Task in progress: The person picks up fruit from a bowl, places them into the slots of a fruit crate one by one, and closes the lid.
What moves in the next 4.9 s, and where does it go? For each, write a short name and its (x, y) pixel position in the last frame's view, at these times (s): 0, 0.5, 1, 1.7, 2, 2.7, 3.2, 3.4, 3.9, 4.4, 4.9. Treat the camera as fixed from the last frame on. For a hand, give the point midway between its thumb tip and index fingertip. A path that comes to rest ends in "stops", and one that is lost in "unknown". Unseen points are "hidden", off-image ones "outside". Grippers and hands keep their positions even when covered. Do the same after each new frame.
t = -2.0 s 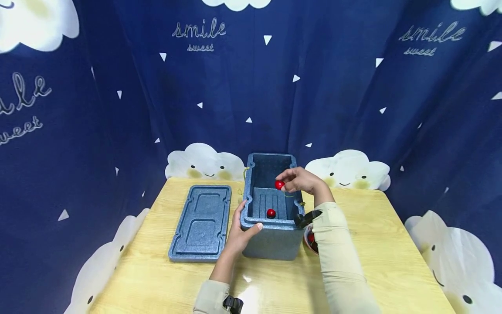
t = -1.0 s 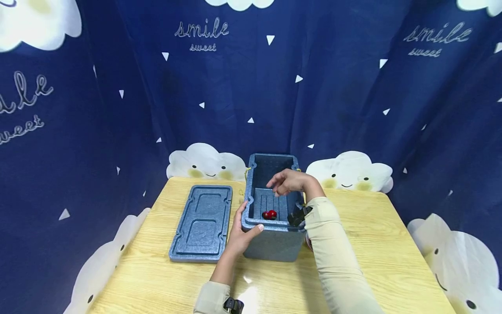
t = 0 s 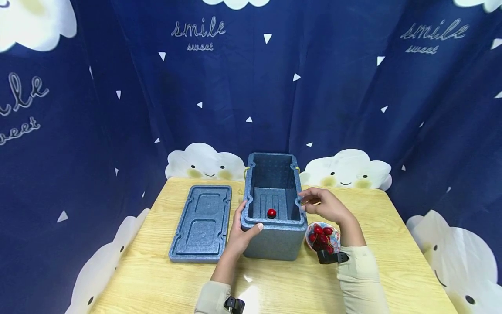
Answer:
red cherry: hidden hidden hidden hidden hidden hidden (326, 231) (326, 231) (332, 226) (337, 218) (332, 207)
right hand: (303, 202) (314, 214) (323, 225) (328, 235) (328, 237) (326, 237) (323, 238) (324, 238) (334, 225) (339, 217) (334, 206)

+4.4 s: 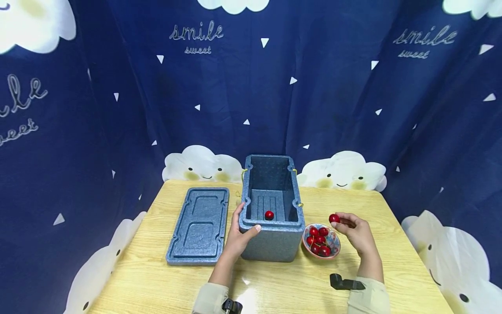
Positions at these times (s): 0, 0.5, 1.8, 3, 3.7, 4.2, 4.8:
red cherry: (334, 219) (329, 207) (308, 186) (281, 188) (273, 195) (269, 199) (266, 217)
right hand: (336, 218) (331, 207) (310, 187) (283, 189) (277, 196) (274, 199) (278, 196)

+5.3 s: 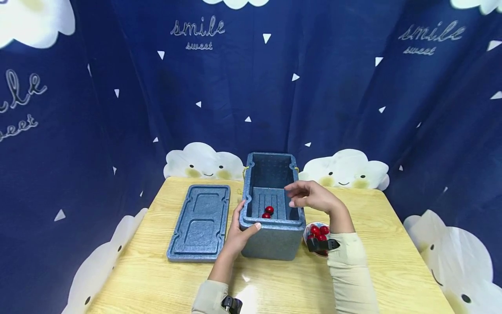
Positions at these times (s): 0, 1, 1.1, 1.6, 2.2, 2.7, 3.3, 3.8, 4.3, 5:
right hand: (289, 197) (314, 214) (317, 216) (324, 227) (325, 233) (322, 230) (320, 232) (328, 231) stops

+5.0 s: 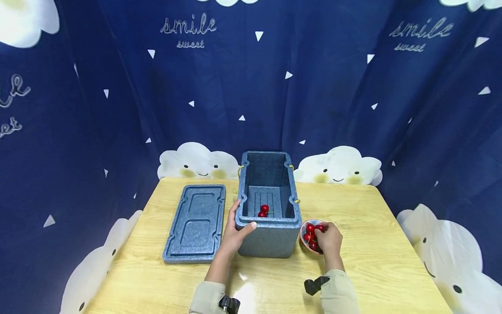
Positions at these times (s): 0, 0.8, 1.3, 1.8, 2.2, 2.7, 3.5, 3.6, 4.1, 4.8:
red cherry: (320, 228) (326, 221) (329, 209) (319, 196) (309, 188) (290, 184) (273, 188) (273, 190) hidden hidden
right hand: (322, 228) (329, 220) (331, 207) (322, 195) (311, 188) (292, 185) (276, 189) (276, 190) (275, 193) (291, 198)

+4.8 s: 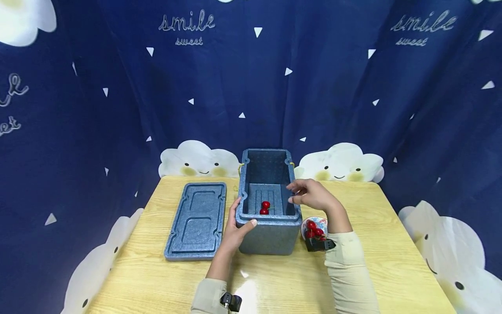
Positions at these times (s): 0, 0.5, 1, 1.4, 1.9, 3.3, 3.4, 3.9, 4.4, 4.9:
red cherry: (311, 225) (311, 225) (311, 225) (311, 225) (312, 225) (320, 217) (320, 216) (316, 209) (312, 205) (305, 196)
right hand: (291, 196) (308, 208) (318, 220) (318, 225) (315, 225) (323, 217) (322, 215) (319, 210) (315, 205) (308, 196)

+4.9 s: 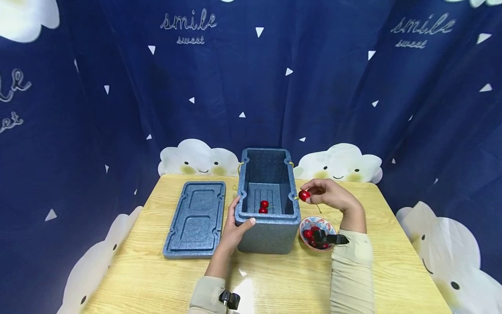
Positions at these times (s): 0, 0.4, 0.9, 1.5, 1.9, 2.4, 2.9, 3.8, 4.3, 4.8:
red cherry: (304, 195) (297, 190) (285, 187) (275, 190) (268, 193) (267, 196) (251, 205) stops
right hand: (307, 195) (301, 191) (288, 188) (279, 190) (272, 192) (271, 193) (277, 190) (304, 202) (316, 213) (322, 222)

